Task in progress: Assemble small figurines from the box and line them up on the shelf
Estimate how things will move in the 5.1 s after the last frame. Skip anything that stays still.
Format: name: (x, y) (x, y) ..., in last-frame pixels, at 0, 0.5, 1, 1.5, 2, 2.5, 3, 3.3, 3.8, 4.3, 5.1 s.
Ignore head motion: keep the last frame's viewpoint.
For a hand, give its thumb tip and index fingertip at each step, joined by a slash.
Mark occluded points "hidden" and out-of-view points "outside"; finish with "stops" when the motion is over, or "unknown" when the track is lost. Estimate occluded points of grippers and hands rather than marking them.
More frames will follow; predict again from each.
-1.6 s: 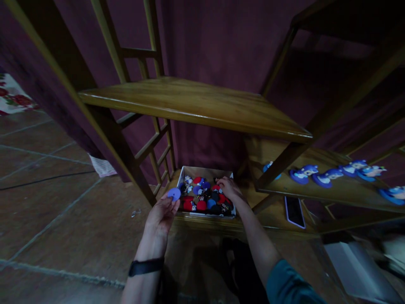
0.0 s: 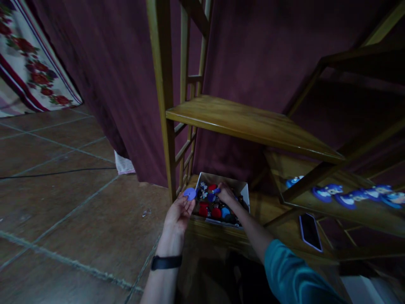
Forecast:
purple round base: (190, 194) (200, 196) (212, 198) (212, 200) (214, 200) (216, 201) (213, 202) (211, 205) (211, 211) (211, 204) (212, 202)
purple and white figurine: hidden (222, 197) (220, 197) (216, 198) (218, 197) (219, 198) (218, 199) (215, 202) (214, 205) (210, 198) (212, 198)
left hand: (189, 199)/(186, 193) (199, 201)/(197, 194) (211, 201)/(210, 195) (210, 200)/(209, 196) (213, 200)/(212, 199) (216, 202)/(214, 199) (214, 202)/(212, 201) (212, 203)/(210, 203) (211, 203)/(208, 205) (209, 203)/(207, 199) (213, 203)/(209, 198)
right hand: (218, 191)/(218, 189) (226, 195)/(223, 198) (224, 191)/(222, 198) (218, 197)/(216, 197) (220, 196)/(218, 196) (218, 198)/(219, 197) (219, 204)/(217, 200) (217, 206)/(214, 202) (215, 209)/(214, 206) (214, 201)/(212, 199) (216, 202)/(213, 197)

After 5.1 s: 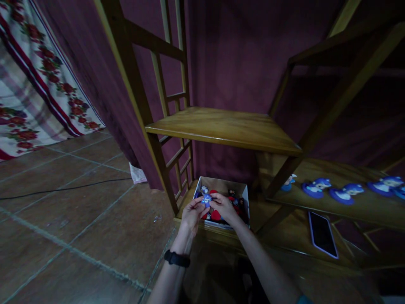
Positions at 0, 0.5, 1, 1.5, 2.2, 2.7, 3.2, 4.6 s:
right hand: (210, 203)/(208, 199) (209, 199)/(208, 194) (211, 199)/(209, 200) (213, 195)/(210, 193) (212, 197)/(212, 197) stops

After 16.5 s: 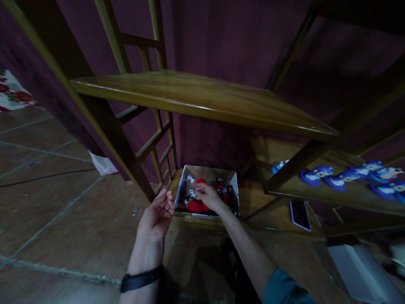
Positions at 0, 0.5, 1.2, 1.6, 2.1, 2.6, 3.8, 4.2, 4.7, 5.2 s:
red round base: hidden hidden hidden hidden hidden hidden hidden hidden (225, 192) (194, 197)
left hand: (166, 197)/(165, 190) (177, 198)/(177, 192) (178, 198)/(178, 192) (175, 199)/(175, 192) (177, 198)/(177, 191) (177, 199)/(177, 192) (181, 198)/(182, 192) (181, 198)/(181, 192) (182, 198)/(182, 192) (191, 198)/(193, 196)
right hand: (196, 193)/(193, 187) (205, 199)/(202, 197) (193, 200)/(192, 198) (223, 184)/(219, 184) (213, 198)/(209, 196) (222, 195)/(221, 194) (217, 203)/(209, 198) (218, 202)/(211, 197) (226, 194)/(221, 191) (197, 201)/(190, 195)

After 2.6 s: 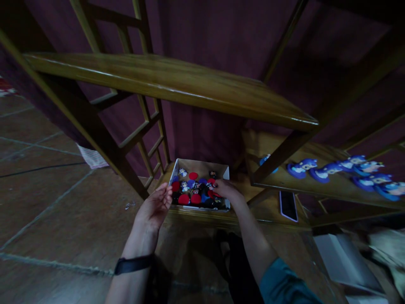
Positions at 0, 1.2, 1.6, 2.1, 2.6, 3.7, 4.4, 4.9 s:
red round base: hidden hidden hidden (216, 186) (184, 190) (172, 189) (172, 189) (177, 186)
left hand: (166, 192)/(166, 185) (171, 191)/(171, 185) (170, 191)/(170, 185) (171, 191)/(172, 185) (181, 191)/(183, 188) (167, 189)/(171, 184) (167, 187)/(173, 183) (173, 186)/(176, 184)
right hand: (213, 188)/(213, 188) (207, 196)/(200, 191) (209, 195)/(201, 191) (217, 187)/(213, 184) (186, 194)/(179, 188) (210, 197)/(208, 192) (212, 181)/(211, 179) (213, 176)/(214, 173)

